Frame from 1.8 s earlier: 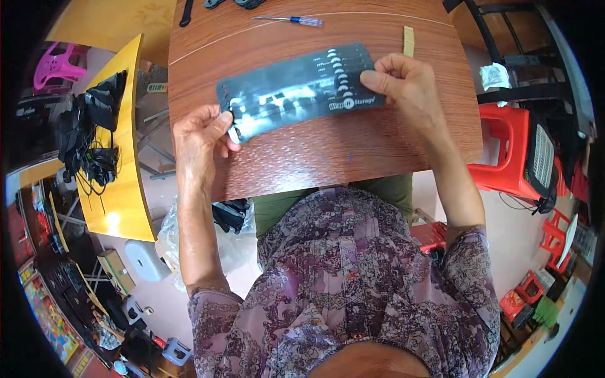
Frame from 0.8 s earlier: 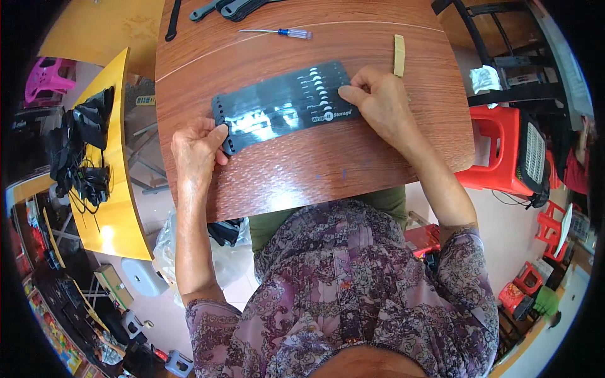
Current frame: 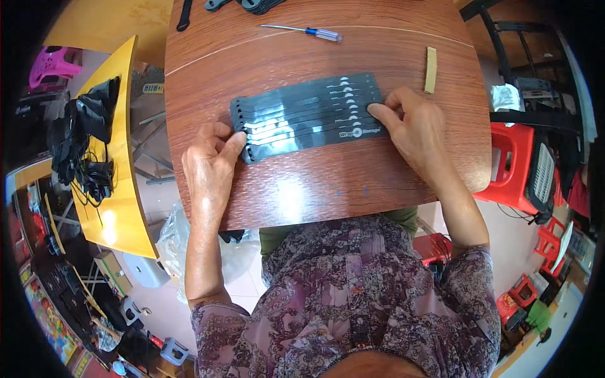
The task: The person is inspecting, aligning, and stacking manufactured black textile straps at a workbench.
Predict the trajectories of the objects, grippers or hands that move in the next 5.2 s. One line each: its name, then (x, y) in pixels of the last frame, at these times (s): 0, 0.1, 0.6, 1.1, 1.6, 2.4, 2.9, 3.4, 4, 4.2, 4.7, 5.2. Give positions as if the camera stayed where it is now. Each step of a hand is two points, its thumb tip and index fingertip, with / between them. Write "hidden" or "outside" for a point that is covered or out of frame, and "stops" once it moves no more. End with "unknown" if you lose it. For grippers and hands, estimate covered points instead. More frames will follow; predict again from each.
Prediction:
sheet of overlapping black straps: (309, 115) (307, 118) (312, 118) (323, 115) (325, 115) (313, 119) (316, 115) (316, 113) (302, 110) (295, 112) (296, 112) (302, 113)
left hand: (236, 139)/(230, 138) (221, 140)/(215, 132) (249, 143)/(252, 116) (301, 142)/(309, 128) (331, 116)/(344, 106) (332, 96)/(335, 97) (353, 107)/(330, 94) (352, 107)/(330, 95) (355, 103)/(335, 88) (362, 105)/(340, 88) (361, 103)/(347, 90) (369, 105)/(352, 89)
right hand: (377, 110)/(392, 111) (380, 111)/(393, 101) (369, 125)/(368, 95) (390, 133)/(394, 120) (379, 138)/(389, 129) (373, 135)/(383, 127) (367, 132)/(380, 125) (366, 129)/(378, 122) (372, 117)/(380, 120) (374, 118)/(384, 121) (376, 119)/(384, 115) (379, 120)/(387, 119)

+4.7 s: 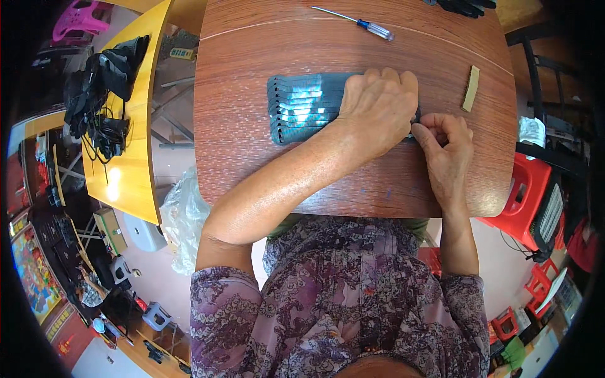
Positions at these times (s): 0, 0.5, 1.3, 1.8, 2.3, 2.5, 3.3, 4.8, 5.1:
sheet of overlapping black straps: (338, 104) (345, 107) (348, 106) (348, 106) (352, 106) stops
left hand: (406, 110)/(396, 94) (413, 114)/(401, 94) (322, 64)/(327, 69) (261, 110)/(279, 109) (311, 112)/(321, 110) (337, 113)/(342, 109) (390, 127)/(388, 111) (391, 127)/(392, 110) (392, 129)/(393, 113)

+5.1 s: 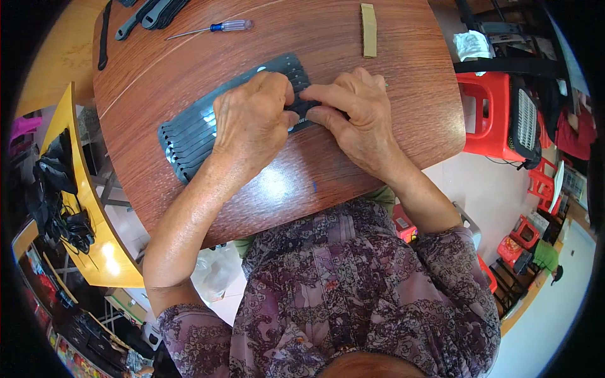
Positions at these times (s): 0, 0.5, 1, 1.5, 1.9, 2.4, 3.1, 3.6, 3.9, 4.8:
left hand: (290, 117)/(280, 102) (294, 107)/(286, 95) (297, 106)/(290, 92) (295, 105)/(295, 93) (296, 106)/(296, 95) (295, 105)/(295, 95) (289, 102)/(290, 91) (287, 108)/(283, 98) (288, 110)/(285, 101) (291, 81)/(278, 75)
right hand: (316, 113)/(310, 98) (317, 108)/(315, 96) (319, 105)/(317, 92) (318, 105)/(315, 92) (319, 105)/(316, 89) (317, 98)/(317, 89) (314, 98)/(314, 89) (330, 95)/(328, 82) (320, 104)/(317, 93) (306, 99)/(313, 95)

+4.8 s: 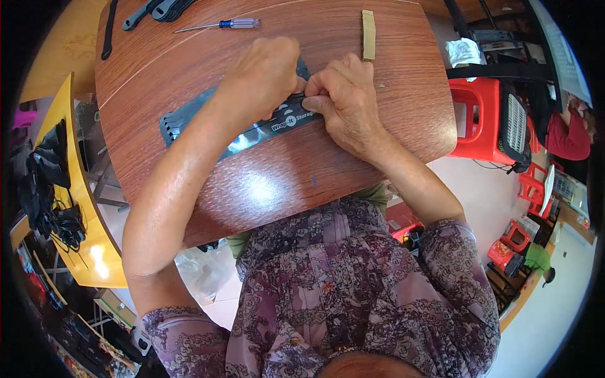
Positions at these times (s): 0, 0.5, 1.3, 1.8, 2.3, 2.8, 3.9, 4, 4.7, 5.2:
left hand: (295, 80)/(283, 74) (307, 84)/(286, 73) (304, 82)/(289, 70) (298, 80)/(288, 77) (153, 146)/(151, 146) (185, 162)/(168, 150) (194, 165)/(180, 169) (195, 164)/(183, 169) (174, 151)/(171, 154) (172, 150)/(171, 149)
right hand: (309, 98)/(317, 93) (308, 101)/(316, 98) (312, 114)/(320, 107) (315, 97)/(322, 86) (314, 96)/(320, 88) (309, 87)/(311, 81) (190, 132)/(193, 119) (191, 128)/(193, 117) (197, 149)/(196, 148) (196, 155)/(193, 146)

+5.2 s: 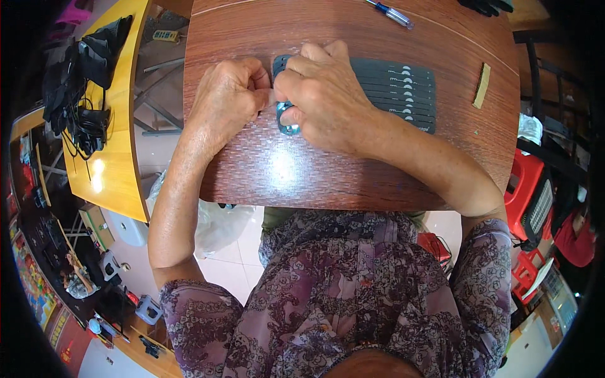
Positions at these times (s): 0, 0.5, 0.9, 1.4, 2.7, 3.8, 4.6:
left hand: (261, 95)/(259, 92) (266, 94)/(260, 92) (262, 92)/(260, 92) (265, 89)/(260, 80) (262, 98)/(260, 93) (283, 121)/(274, 118) (365, 140)/(353, 142)
right hand: (288, 111)/(291, 101) (293, 113)/(296, 104) (295, 113)/(293, 101) (295, 105)/(290, 104) (287, 112)/(296, 109) (281, 84)/(270, 80) (268, 88)/(261, 83)

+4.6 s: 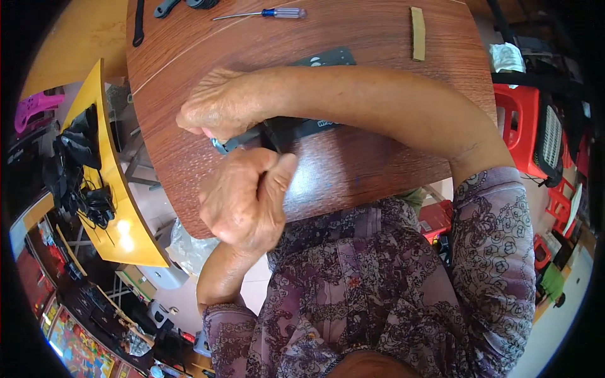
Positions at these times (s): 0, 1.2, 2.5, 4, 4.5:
sheet of overlapping black straps: (288, 102) (279, 117) (286, 117) stops
left hand: (287, 153)/(272, 162) (222, 171)/(198, 172) (227, 154)/(222, 153) stops
right hand: (215, 128)/(208, 126) (222, 131)/(209, 128) (222, 124)/(213, 126) (221, 124)/(217, 124) (230, 121)/(217, 121)

